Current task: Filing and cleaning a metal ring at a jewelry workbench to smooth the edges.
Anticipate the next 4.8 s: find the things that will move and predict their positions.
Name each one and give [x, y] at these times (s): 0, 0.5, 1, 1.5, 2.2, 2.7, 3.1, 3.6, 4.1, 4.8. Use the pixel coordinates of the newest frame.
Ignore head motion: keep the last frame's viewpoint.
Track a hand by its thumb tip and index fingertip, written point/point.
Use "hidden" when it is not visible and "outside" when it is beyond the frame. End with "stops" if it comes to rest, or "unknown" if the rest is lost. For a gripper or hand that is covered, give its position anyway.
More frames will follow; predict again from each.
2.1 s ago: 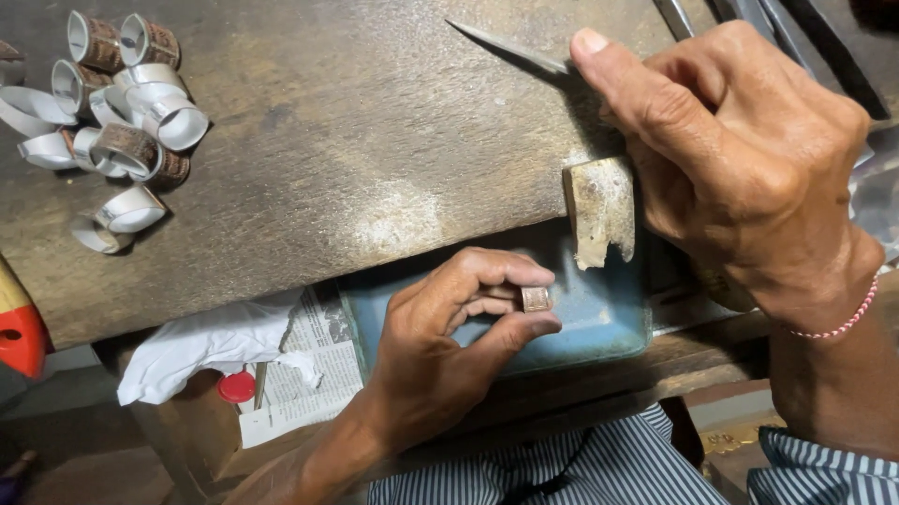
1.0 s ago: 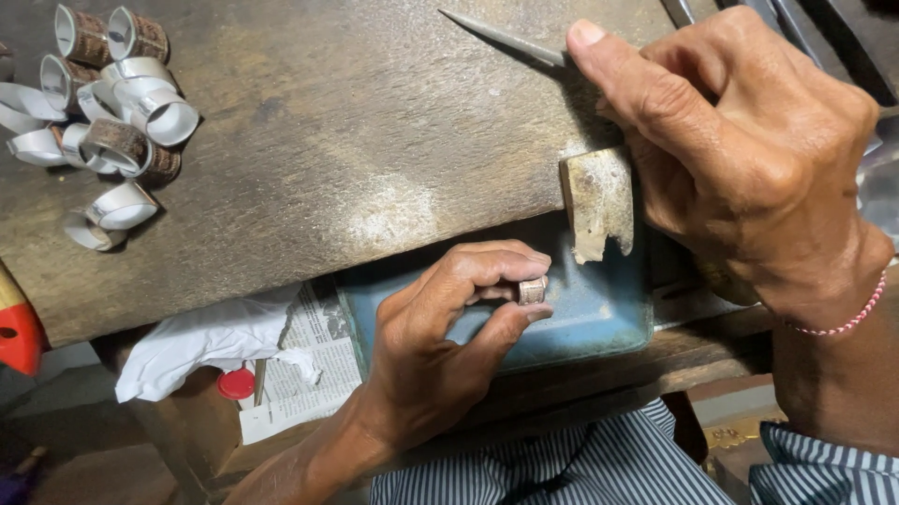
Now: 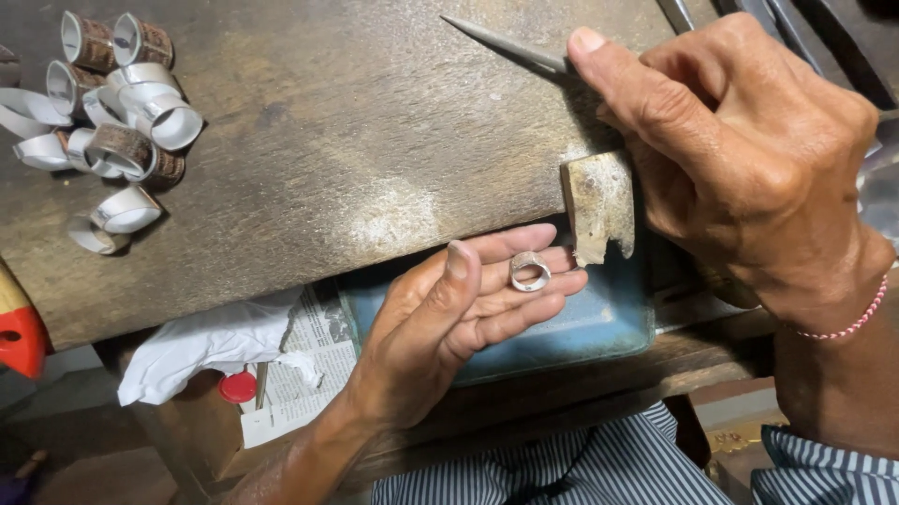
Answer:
patterned metal ring: [528, 272] [530, 272] [530, 275] [534, 275] [540, 279] [542, 284] [542, 286] [538, 312] [512, 352] [547, 346]
red-handled needle file: [566, 66] [565, 65] [566, 66] [566, 65] [565, 66] [566, 66] [565, 65] [570, 66] [571, 70] [609, 72]
left hand: [472, 248]/[544, 239] [474, 251]/[545, 240] [508, 281]/[552, 238] [527, 297]/[544, 252] [545, 311]/[541, 265] [548, 319]/[541, 267] [547, 318]/[549, 269] [564, 332]/[546, 304] [582, 371]/[553, 351] [542, 344]/[585, 326]
right hand: [619, 51]/[580, 38] [608, 55]/[579, 36] [615, 57]/[579, 39] [621, 55]/[578, 42] [631, 53]/[579, 41] [626, 60]/[581, 42] [631, 65]/[582, 45] [625, 52]/[585, 39] [612, 79]/[584, 45] [673, 65]/[609, 38]

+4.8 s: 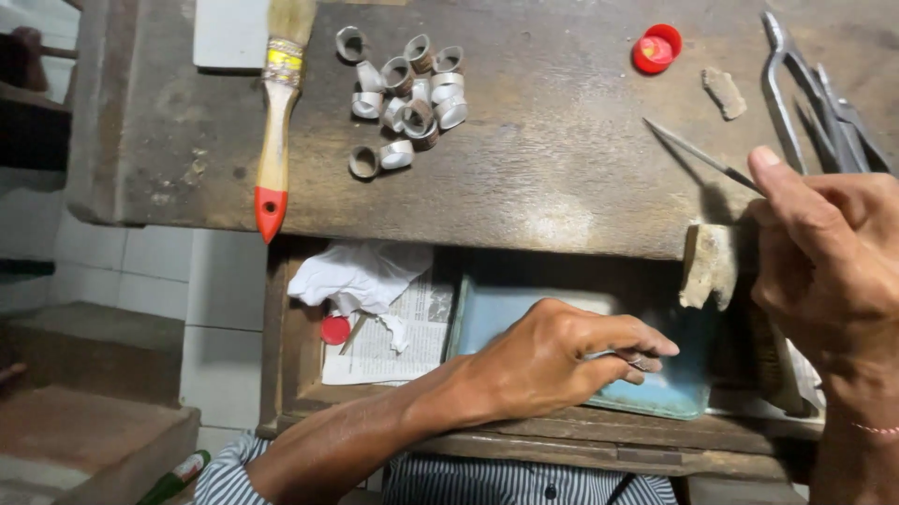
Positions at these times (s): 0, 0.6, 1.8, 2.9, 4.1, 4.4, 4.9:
patterned metal ring: [632, 361] [634, 334] [640, 307] [643, 317] [656, 342] [649, 350] [637, 363]
red-handled needle file: [737, 175] [736, 170] [730, 174] [732, 177] [753, 184] [722, 195] [722, 195]
left hand: [625, 360]/[672, 348] [658, 357]/[669, 326] [648, 335]/[649, 297] [656, 340]/[650, 312] [662, 351]/[673, 330] [655, 408]/[663, 376] [640, 378]/[663, 357]
right hand: [781, 185]/[749, 153] [751, 194]/[762, 155] [737, 192]/[756, 149] [738, 186]/[751, 152] [776, 229]/[796, 177] [661, 226]/[623, 202] outside

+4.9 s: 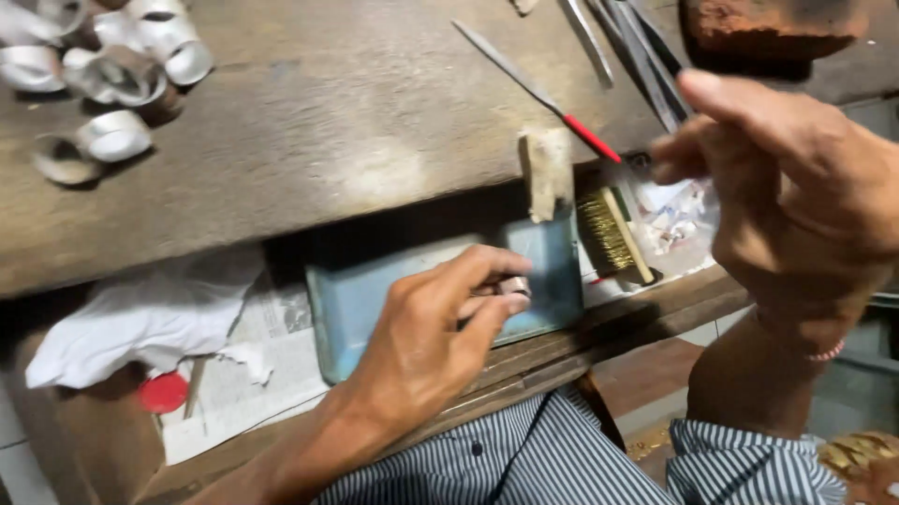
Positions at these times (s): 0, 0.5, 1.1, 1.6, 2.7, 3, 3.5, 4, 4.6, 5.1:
patterned metal ring: [514, 288] [516, 267] [492, 266] [497, 263] [420, 340] [412, 325] [414, 324] [415, 323] [401, 317] [415, 309]
wooden brass-wire brush: [615, 236] [615, 236] [621, 206] [585, 224] [458, 272] [448, 269] [400, 391] [471, 269] [479, 253] [491, 272]
left hand: [521, 301]/[535, 272] [519, 285]/[527, 259] [500, 289]/[493, 251] [495, 279]/[502, 251] [409, 347]/[400, 292] [401, 327]/[374, 270] [414, 327]/[344, 276] [407, 330]/[415, 297] [404, 319]/[412, 294] [421, 327]/[417, 277]
right hand: [712, 120]/[705, 91] [604, 230]/[639, 178] [609, 232]/[644, 187] [585, 246]/[607, 196] [497, 272]/[475, 229] [474, 279]/[464, 228] [457, 361]/[421, 344] [491, 292]/[491, 224] [498, 273]/[496, 212] [516, 295]/[515, 223]

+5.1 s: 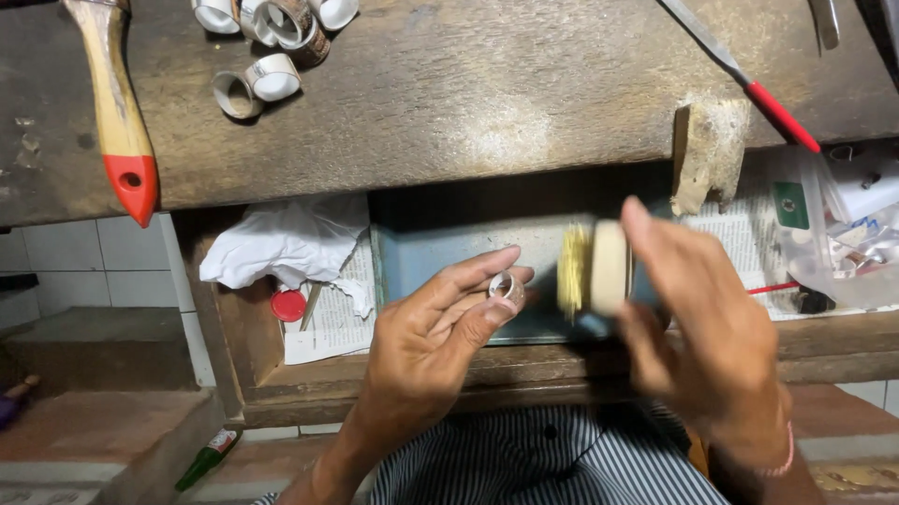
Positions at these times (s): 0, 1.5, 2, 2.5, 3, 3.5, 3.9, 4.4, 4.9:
patterned metal ring: [506, 289] [482, 300] [481, 292] [480, 283] [484, 287] [488, 290] [477, 273] [490, 294] [486, 272]
wooden brass-wire brush: [596, 268] [521, 284] [498, 376] [561, 246] [475, 371] [563, 290] [553, 244] [539, 258] [558, 228]
left hand: [508, 309]/[515, 257] [470, 304]/[484, 277] [498, 311]/[507, 279] [483, 292]/[497, 262] [482, 297]/[486, 278] [480, 288]/[487, 285] [483, 299]/[482, 248] [486, 293]/[502, 277] [474, 268]/[512, 252]
right hand: [619, 300]/[638, 221] [563, 299]/[550, 243] [526, 349]/[511, 316] [582, 264]/[585, 205] [513, 359]/[484, 309] [612, 269]/[580, 218] [577, 261]/[579, 199] [601, 269]/[567, 210] [590, 240]/[586, 183]

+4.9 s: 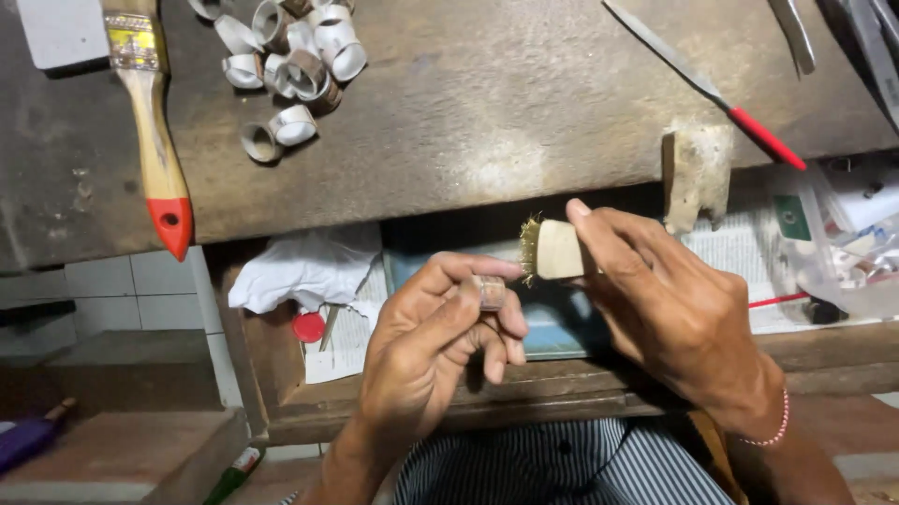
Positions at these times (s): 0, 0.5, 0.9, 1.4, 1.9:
patterned metal ring: [489, 293] [499, 308] [507, 303] [522, 256] [561, 197]
wooden brass-wire brush: [555, 250] [549, 275] [663, 267] [725, 247] [722, 272]
left hand: [477, 289]/[513, 274] [489, 308]/[503, 294] [486, 296]/[509, 278] [542, 285]/[545, 235] [562, 237]/[577, 161]
right hand: [586, 260]/[578, 208] [586, 298]/[576, 232] [663, 313]/[709, 251] [712, 281]/[752, 225] [782, 306]/[791, 197]

